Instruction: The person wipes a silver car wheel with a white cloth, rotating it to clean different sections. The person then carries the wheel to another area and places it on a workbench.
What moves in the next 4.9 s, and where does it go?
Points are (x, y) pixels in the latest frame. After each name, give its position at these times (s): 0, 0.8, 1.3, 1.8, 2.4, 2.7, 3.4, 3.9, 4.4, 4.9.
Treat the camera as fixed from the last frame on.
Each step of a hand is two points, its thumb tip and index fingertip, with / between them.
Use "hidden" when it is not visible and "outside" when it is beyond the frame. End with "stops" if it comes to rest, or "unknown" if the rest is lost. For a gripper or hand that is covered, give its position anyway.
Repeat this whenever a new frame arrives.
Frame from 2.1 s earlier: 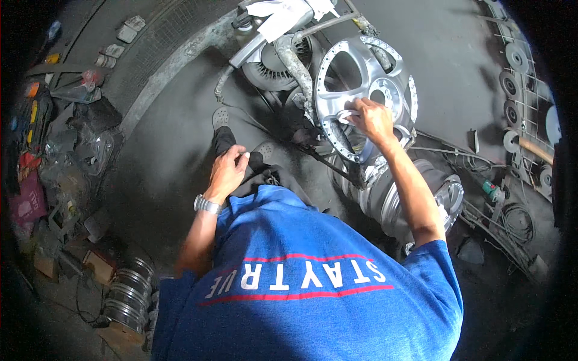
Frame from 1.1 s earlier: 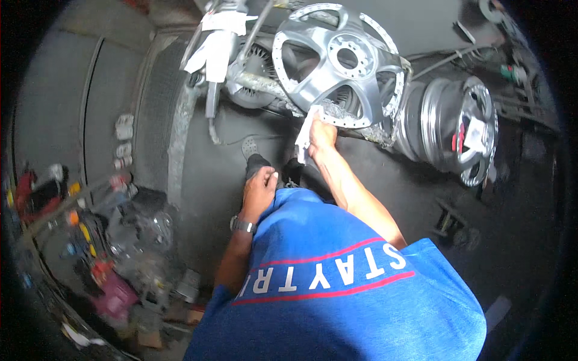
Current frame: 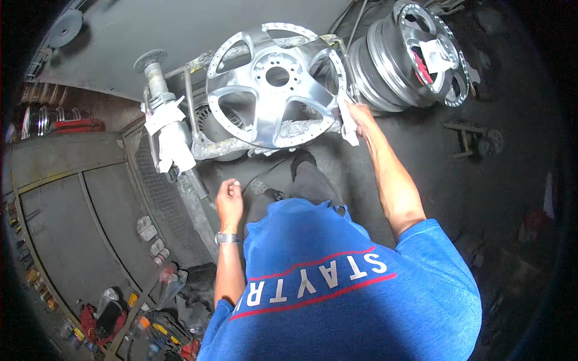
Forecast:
small white wiping cloth: (348, 121) (347, 133) (322, 141) (329, 168) (324, 139) (342, 115) (334, 109) (328, 104) (325, 102) (338, 119)
left hand: (238, 182)/(237, 181) (217, 151)/(225, 158) (326, 151)/(312, 127) (313, 152)/(318, 151) (335, 170)/(336, 157) (306, 167)/(304, 159) (256, 183)/(255, 179) (247, 184)/(245, 180) (238, 183)/(236, 180) (241, 188)/(240, 184)
right hand: (348, 100)/(343, 107) (340, 109)/(331, 118) (322, 135)/(330, 136) (340, 169)/(338, 162) (323, 141)/(320, 132) (341, 135)/(343, 116) (331, 130)/(329, 112) (326, 125)/(324, 104) (319, 122)/(317, 104) (330, 137)/(337, 118)

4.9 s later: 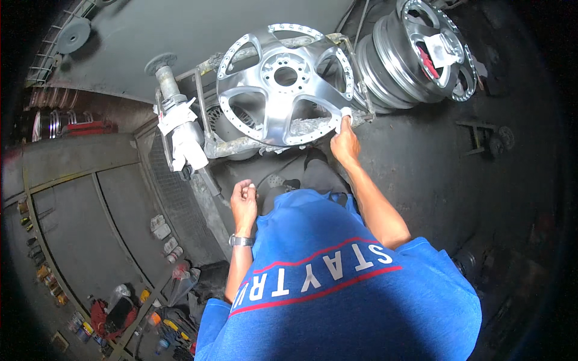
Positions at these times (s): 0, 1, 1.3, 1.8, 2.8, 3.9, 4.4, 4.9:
small white wiping cloth: (345, 116) (307, 90) (340, 102) (338, 103) (340, 107) (313, 89) (325, 57) (322, 58)
left hand: (252, 186)/(251, 182) (255, 181)/(253, 179) (255, 183)/(254, 181) (259, 182)/(258, 181) (262, 193)/(261, 192) (263, 182)/(262, 180) (272, 193)/(271, 192) (282, 186)/(281, 185)
right hand: (338, 134)/(344, 114) (316, 102)/(310, 88) (335, 117)/(338, 101) (332, 126)/(338, 104) (342, 129)/(336, 110) (318, 104)/(308, 90) (332, 72)/(323, 56) (326, 76)/(322, 57)

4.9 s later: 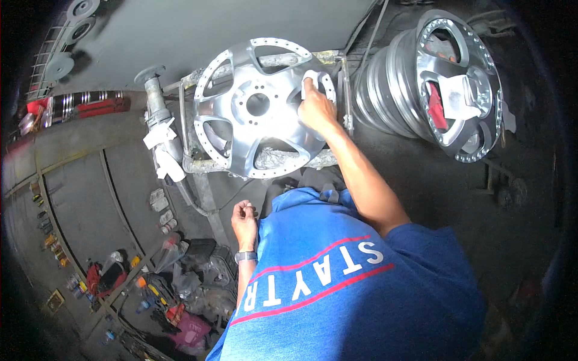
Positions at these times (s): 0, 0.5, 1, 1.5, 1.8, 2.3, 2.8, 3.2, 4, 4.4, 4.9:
small white wiping cloth: (311, 80) (318, 76) (294, 120) (313, 138) (294, 108) (334, 148) (295, 108) (328, 137) (310, 67) (299, 70) (292, 74)
left hand: (249, 205)/(250, 203) (247, 206)/(249, 205) (245, 200)/(247, 199) (247, 204)/(249, 203) (248, 203)/(249, 202) (244, 211)/(245, 210) (262, 241)/(262, 238) (261, 223)/(261, 221) (280, 225)/(280, 223) (274, 217)/(275, 216) (275, 216)/(276, 214)
right hand: (309, 103)/(311, 78) (307, 97)/(316, 76) (303, 137)/(295, 122) (324, 157)/(311, 135) (303, 125)/(288, 114) (340, 167)/(333, 149) (302, 131)/(294, 110) (341, 151)/(329, 133) (323, 80)/(305, 62) (318, 77)/(294, 66) (312, 81)/(291, 69)

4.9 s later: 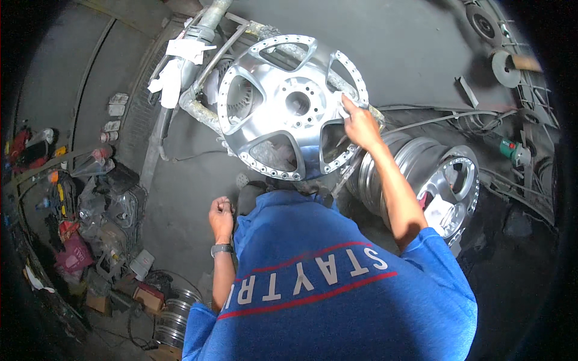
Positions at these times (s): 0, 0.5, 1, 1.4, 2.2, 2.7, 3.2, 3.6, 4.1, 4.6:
small white wiping cloth: (341, 103) (328, 84) (333, 50) (329, 96) (342, 54) (323, 43) (326, 46) (305, 76) (261, 55) (306, 44)
left hand: (226, 200)/(227, 199) (224, 207)/(225, 205) (218, 203)/(219, 201) (227, 200)/(228, 199) (223, 207)/(223, 206) (222, 206)/(224, 207) (221, 201)/(219, 201) (211, 185)/(213, 183) (205, 175)/(206, 170) (200, 168)/(201, 166)
right hand: (351, 121)/(343, 98) (331, 105)/(330, 83) (335, 66)/(332, 46) (340, 114)/(327, 91) (357, 75)/(340, 54) (339, 59)/(320, 43) (341, 60)/(321, 48) (307, 97)/(302, 74) (265, 70)/(262, 62) (319, 59)/(303, 45)

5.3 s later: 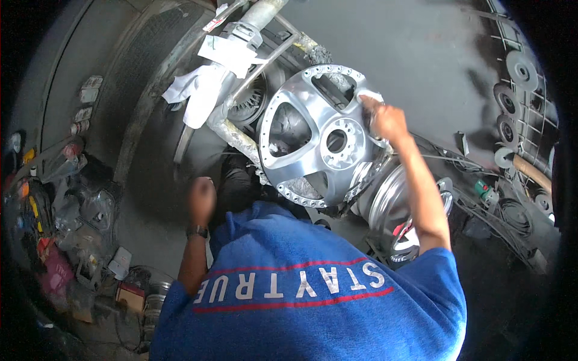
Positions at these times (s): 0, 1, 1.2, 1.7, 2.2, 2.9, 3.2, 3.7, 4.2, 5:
small white wiping cloth: (368, 97) (310, 93) (324, 122) (278, 155) (278, 159) (282, 167) (285, 175) (295, 197) (332, 228) (375, 283)
left hand: (209, 183)/(210, 179) (226, 211)/(226, 206) (234, 209)/(234, 206) (237, 211)/(236, 208) (241, 210)/(241, 206) (245, 217)/(244, 214) (242, 217)/(242, 214) (231, 206)/(227, 199) (332, 229)/(330, 225) (396, 233)/(397, 224)
right hand: (375, 115)/(360, 97) (333, 99)/(309, 94) (346, 133)/(320, 122) (298, 175)/(274, 155) (304, 170)/(277, 153) (304, 168)/(280, 170) (304, 178)/(284, 175) (309, 204)/(289, 193) (346, 234)/(337, 220) (385, 288)/(387, 286)

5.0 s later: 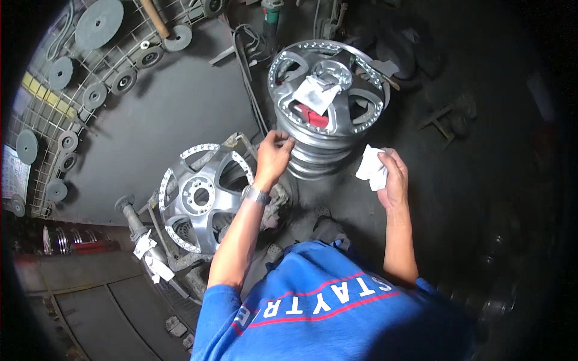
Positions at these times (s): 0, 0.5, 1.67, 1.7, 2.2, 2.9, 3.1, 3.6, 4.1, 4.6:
small white wiping cloth: (372, 168) (310, 89) (347, 79) stops
larger white cloth: (316, 94) (293, 103) (313, 144) (312, 150) (294, 216) (275, 246) (271, 271) (269, 288) (264, 285) (268, 276)
left hand: (292, 140)/(285, 137) (300, 104)/(299, 108) (275, 152)/(279, 139) (274, 155)/(276, 144) (293, 230)/(265, 212) (257, 271)/(256, 254) (243, 287)/(239, 277) (251, 307)/(239, 301) (254, 302)/(249, 302) (253, 291)/(252, 275)
right hand: (379, 153)/(378, 149) (316, 100)/(321, 83) (315, 126)/(302, 132) (314, 133)/(302, 138) (280, 189)/(275, 188) (288, 171)/(256, 182) (279, 221)/(253, 244) (270, 263)/(254, 232) (280, 261)/(276, 252) (280, 245)/(264, 242)

